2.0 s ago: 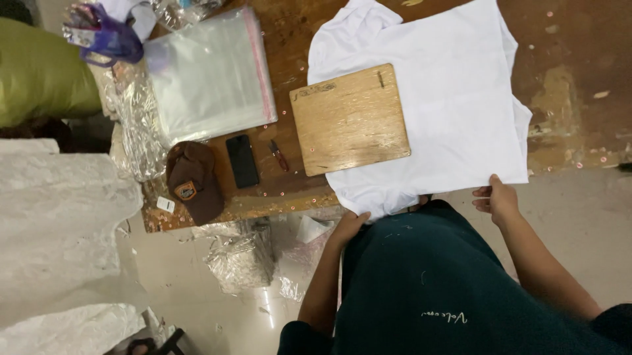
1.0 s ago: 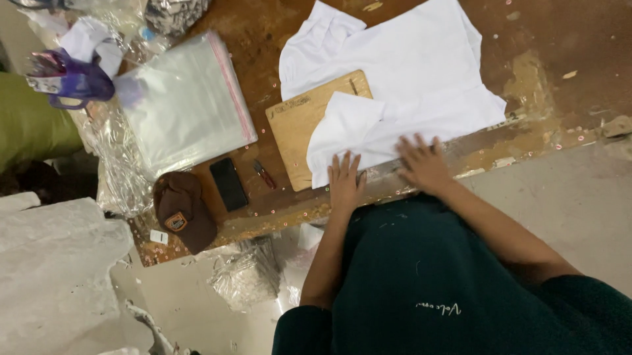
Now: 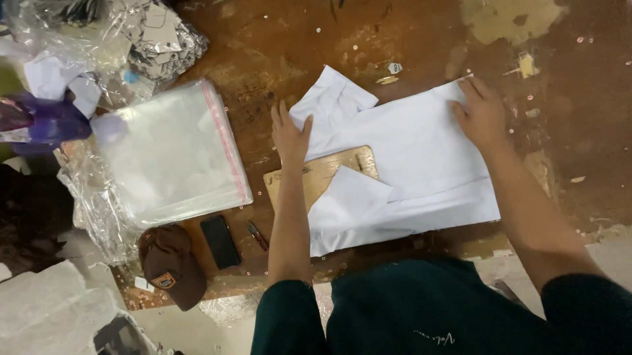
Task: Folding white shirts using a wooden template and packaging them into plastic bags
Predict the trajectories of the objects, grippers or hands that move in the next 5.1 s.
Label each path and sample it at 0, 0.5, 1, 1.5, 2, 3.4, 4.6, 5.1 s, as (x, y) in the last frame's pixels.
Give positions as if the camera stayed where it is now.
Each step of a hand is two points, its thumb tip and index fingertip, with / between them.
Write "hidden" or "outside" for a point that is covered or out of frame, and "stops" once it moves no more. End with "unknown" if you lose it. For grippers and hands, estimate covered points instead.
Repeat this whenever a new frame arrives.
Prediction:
white shirt: (400, 166) (394, 201) (392, 214) (408, 214) (407, 198) (329, 231) (363, 218) (367, 208)
wooden folding board: (316, 182) (316, 182) (316, 182) (316, 182) (316, 182) (288, 206) (408, 228) (402, 236)
left hand: (310, 119)/(281, 103) (315, 204)/(316, 200) (350, 245)/(351, 229) (374, 252)/(371, 227) (412, 230)/(399, 217) (338, 268)/(341, 260) (339, 277)/(341, 278) (351, 258)/(342, 249)
right hand: (456, 104)/(458, 83) (471, 163)/(469, 160) (411, 235)/(421, 213) (529, 248)/(549, 230) (510, 195)/(521, 181) (304, 195)/(301, 194) (415, 194)/(407, 188) (419, 201)/(426, 191)

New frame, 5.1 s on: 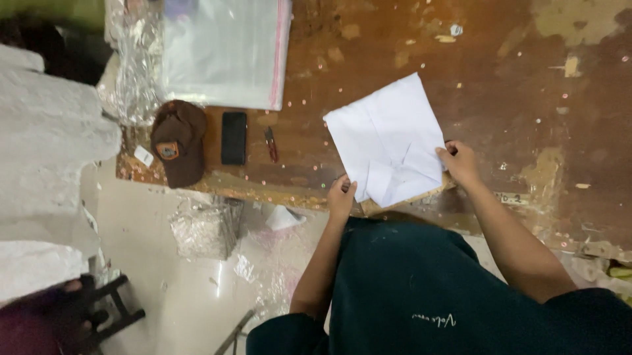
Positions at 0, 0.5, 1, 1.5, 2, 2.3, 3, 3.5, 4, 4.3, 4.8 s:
white shirt: (387, 143) (384, 137) (390, 138) (393, 137) (392, 132) (395, 134) (402, 161) (409, 143) stops
wooden folding board: (400, 202) (399, 196) (413, 190) (436, 216) (543, 204) (555, 103) (551, 92) stops
left hand: (355, 183)/(348, 175) (350, 174)/(343, 171) (364, 141)/(362, 121) (375, 136)/(374, 115) (400, 176)/(402, 155) (399, 183)/(395, 160) (378, 189)/(357, 171) (392, 169)/(396, 164) (263, 81)/(258, 77) (263, 76)/(260, 76) (258, 61)/(256, 66)
right hand: (437, 150)/(445, 148) (434, 141)/(443, 138) (416, 199)/(413, 198) (465, 243)/(459, 246) (566, 267)/(556, 245) (503, 157)/(510, 155) (440, 166)/(446, 154) (394, 153)/(411, 157) (401, 144)/(416, 153) (405, 146)/(417, 155) (407, 148)/(416, 157)

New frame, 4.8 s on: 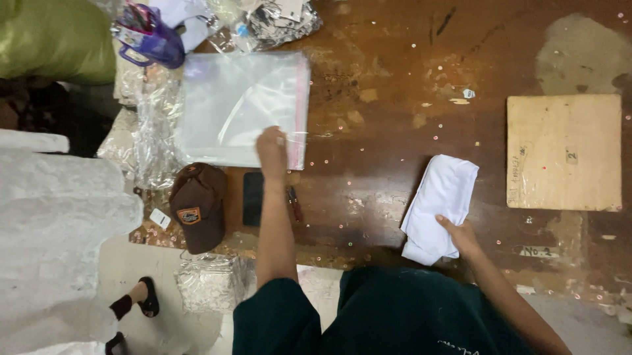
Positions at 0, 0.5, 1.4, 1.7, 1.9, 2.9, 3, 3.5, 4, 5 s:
white shirt: (440, 207) (484, 229) (500, 255) (465, 264) (445, 229) (426, 196) (426, 194) (458, 162) (440, 183) (439, 166)
clear plastic bag: (247, 110) (380, 191) (396, 189) (438, 197) (444, 195) (436, 204) (436, 203) (470, 174) (447, 201) (441, 188)
left hand: (287, 138)/(286, 143) (402, 249)/(399, 246) (441, 217)/(449, 208) (453, 239)/(468, 241) (473, 265)/(486, 258) (410, 241)/(381, 229) (409, 241)/(381, 232) (515, 242)/(502, 204) (406, 253)/(397, 221) (394, 243)/(395, 237)
right hand: (437, 214)/(444, 220) (480, 246)/(486, 250) (508, 291)/(512, 281) (480, 289)/(477, 281) (460, 261)/(461, 254) (411, 266)/(405, 244) (423, 256)/(423, 234) (425, 239)/(425, 244) (468, 249)/(470, 241) (401, 255)/(401, 247)

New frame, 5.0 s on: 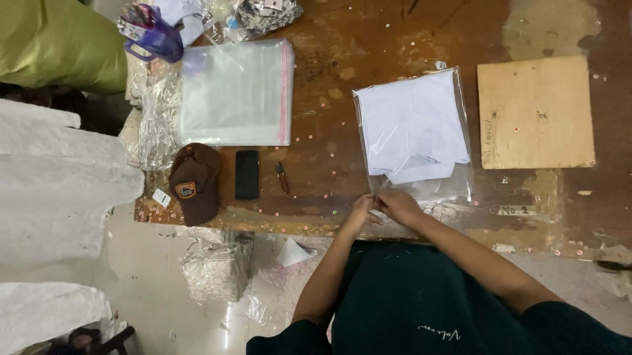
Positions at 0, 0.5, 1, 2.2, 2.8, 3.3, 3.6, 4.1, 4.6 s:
white shirt: (412, 126) (412, 126) (412, 126) (409, 143) (409, 146) (398, 182) (385, 187) (374, 32) outside
clear plastic bag: (414, 143) (411, 139) (415, 135) (410, 145) (410, 145) (401, 180) (384, 185) (374, 34) outside
left hand: (371, 197)/(375, 195) (368, 182)/(369, 182) (360, 182)/(357, 179) (365, 180)/(361, 175) (380, 201)/(376, 177) (432, 243)/(440, 232) (424, 242)/(431, 231) (424, 228)/(430, 222) (422, 219)/(426, 213)
right hand: (380, 210)/(380, 204) (399, 215)/(402, 215) (623, 211)/(629, 216) (461, 189)/(465, 180) (432, 203)/(443, 178) (413, 156)/(413, 142) (383, 162)/(379, 144) (426, 36)/(424, 43) (436, 172)/(433, 175)

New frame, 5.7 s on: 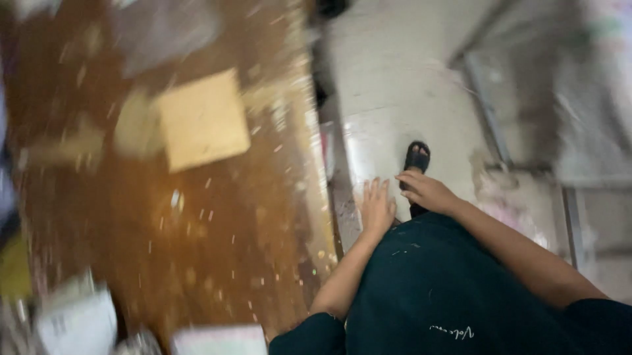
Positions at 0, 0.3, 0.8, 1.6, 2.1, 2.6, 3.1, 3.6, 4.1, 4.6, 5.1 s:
white shirt: hidden outside outside outside outside outside (499, 158) (412, 135) (278, 110) (261, 209) (268, 209)
left hand: (392, 200)/(387, 183) (531, 242)/(553, 227) outside outside outside outside (432, 194)/(424, 185) (346, 226)/(344, 228) (302, 238)/(314, 240) (298, 319)/(288, 331) (254, 282)/(244, 290)
right hand: (403, 194)/(396, 178) (546, 239)/(554, 223) outside outside outside outside outside (496, 68)/(495, 64) (153, 145)/(161, 146) (254, 258)/(240, 253) (252, 224)/(240, 209)

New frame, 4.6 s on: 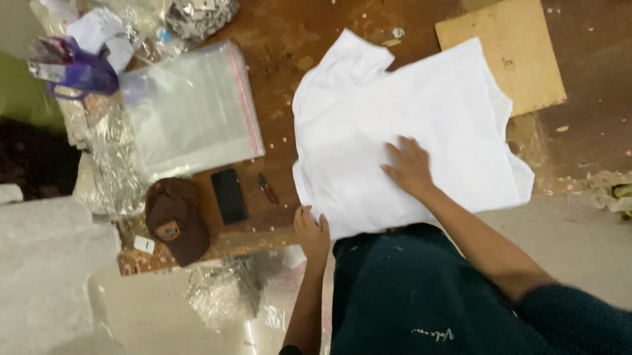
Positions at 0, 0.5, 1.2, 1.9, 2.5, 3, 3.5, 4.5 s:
wooden folding board: (513, 54) (513, 54) (513, 54) (513, 54) (513, 54) (513, 54) (513, 54) (434, 45)
white shirt: (405, 138) (404, 141) (409, 135) (410, 133) (406, 125) (406, 125) (406, 125) (406, 147)
left hand: (320, 216)/(309, 207) (351, 162)/(339, 145) (356, 151)/(342, 133) (359, 144)/(343, 126) (363, 141)/(347, 123) (365, 137)/(349, 119) (369, 162)/(354, 149) (325, 199)/(319, 190)
right hand: (384, 167)/(387, 146) (419, 161)/(434, 142) (437, 152)/(450, 133) (520, 149)/(524, 145) (603, 114)/(607, 111) unknown

